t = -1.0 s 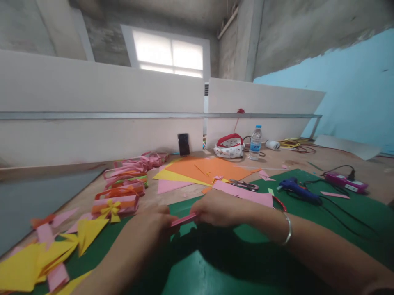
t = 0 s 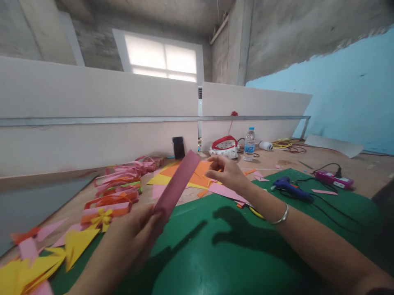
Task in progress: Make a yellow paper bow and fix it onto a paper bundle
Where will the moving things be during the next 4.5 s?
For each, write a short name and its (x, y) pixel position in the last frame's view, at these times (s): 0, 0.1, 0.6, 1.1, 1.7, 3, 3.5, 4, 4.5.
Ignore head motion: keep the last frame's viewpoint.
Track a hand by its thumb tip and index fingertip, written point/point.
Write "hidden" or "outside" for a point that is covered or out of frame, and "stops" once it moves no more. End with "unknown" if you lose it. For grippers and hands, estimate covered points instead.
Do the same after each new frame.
pink paper sheet: (169, 199) (176, 205) (180, 219) (180, 217) (172, 226) (173, 211) (188, 224) (179, 221) (177, 236)
left hand: (170, 213)/(166, 232) (176, 216)/(172, 234) (193, 241)/(186, 252) (193, 227)/(185, 244) (169, 201)/(161, 221) unknown
right hand: (202, 180)/(199, 175) (192, 192)/(193, 190) (184, 205)/(192, 207) (187, 192)/(194, 203) (167, 205)/(173, 221) (198, 198)/(196, 207) (204, 204)/(202, 209) (202, 221)/(199, 217) (199, 215)/(196, 222)

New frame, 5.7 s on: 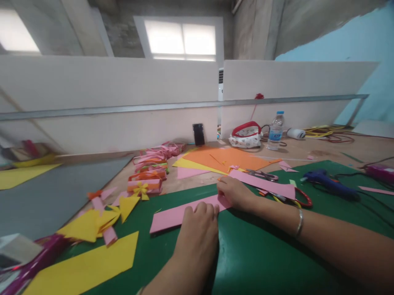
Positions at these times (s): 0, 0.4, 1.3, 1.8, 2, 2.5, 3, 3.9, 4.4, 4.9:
pink paper sheet: (190, 212) (190, 213) (203, 206) (206, 206) (209, 206) (208, 187) (203, 203) (208, 202) (208, 201) (200, 201)
left hand: (208, 222)/(215, 213) (182, 234)/(193, 212) unknown
right hand: (219, 195)/(219, 195) (223, 193)/(220, 196) (193, 194)/(197, 185) (230, 183)/(223, 175) (234, 175)/(225, 170) (223, 189)/(226, 191) (207, 207)/(208, 199) (221, 189)/(212, 179) (224, 189)/(214, 182) (222, 203)/(208, 191)

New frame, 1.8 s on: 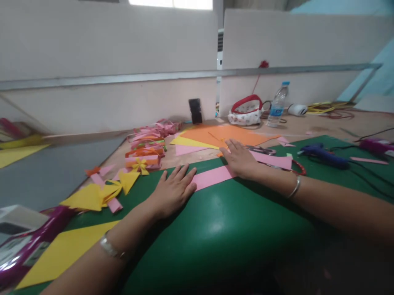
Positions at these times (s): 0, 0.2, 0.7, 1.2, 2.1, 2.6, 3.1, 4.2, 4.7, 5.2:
pink paper sheet: (206, 178) (209, 178) (208, 160) (203, 173) (208, 173) (208, 172) (201, 172) (208, 171) (206, 169) (191, 145)
left hand: (197, 187)/(196, 170) (194, 183)/(196, 170) (182, 160)/(170, 145) (204, 165)/(204, 153) (204, 158)/(191, 149) (198, 164)/(187, 150) (194, 159)/(183, 146) (197, 166)/(192, 150) (199, 161)/(196, 153) unknown
right hand: (229, 157)/(222, 150) (233, 150)/(224, 145) (223, 162)/(225, 163) (208, 176)/(208, 170) (222, 160)/(212, 152) (224, 161)/(214, 155) (223, 173)/(209, 163) (220, 172)/(218, 170) (219, 168)/(216, 169) (230, 144)/(227, 149)

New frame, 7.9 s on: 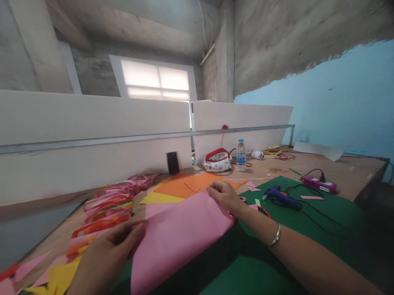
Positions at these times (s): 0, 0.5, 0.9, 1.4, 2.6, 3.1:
pink paper sheet: (182, 235) (183, 258) (181, 261) (182, 263) (182, 268) (185, 258)
left hand: (145, 224)/(143, 227) (146, 251)/(137, 266) (146, 255)/(132, 274) (167, 251)/(168, 262) (203, 262)/(204, 240) (193, 277)/(189, 242)
right hand: (205, 189)/(206, 192) (203, 214)/(204, 209) (204, 222)/(205, 214) (204, 222)/(204, 215) (203, 223)/(204, 215) (202, 219)/(204, 211)

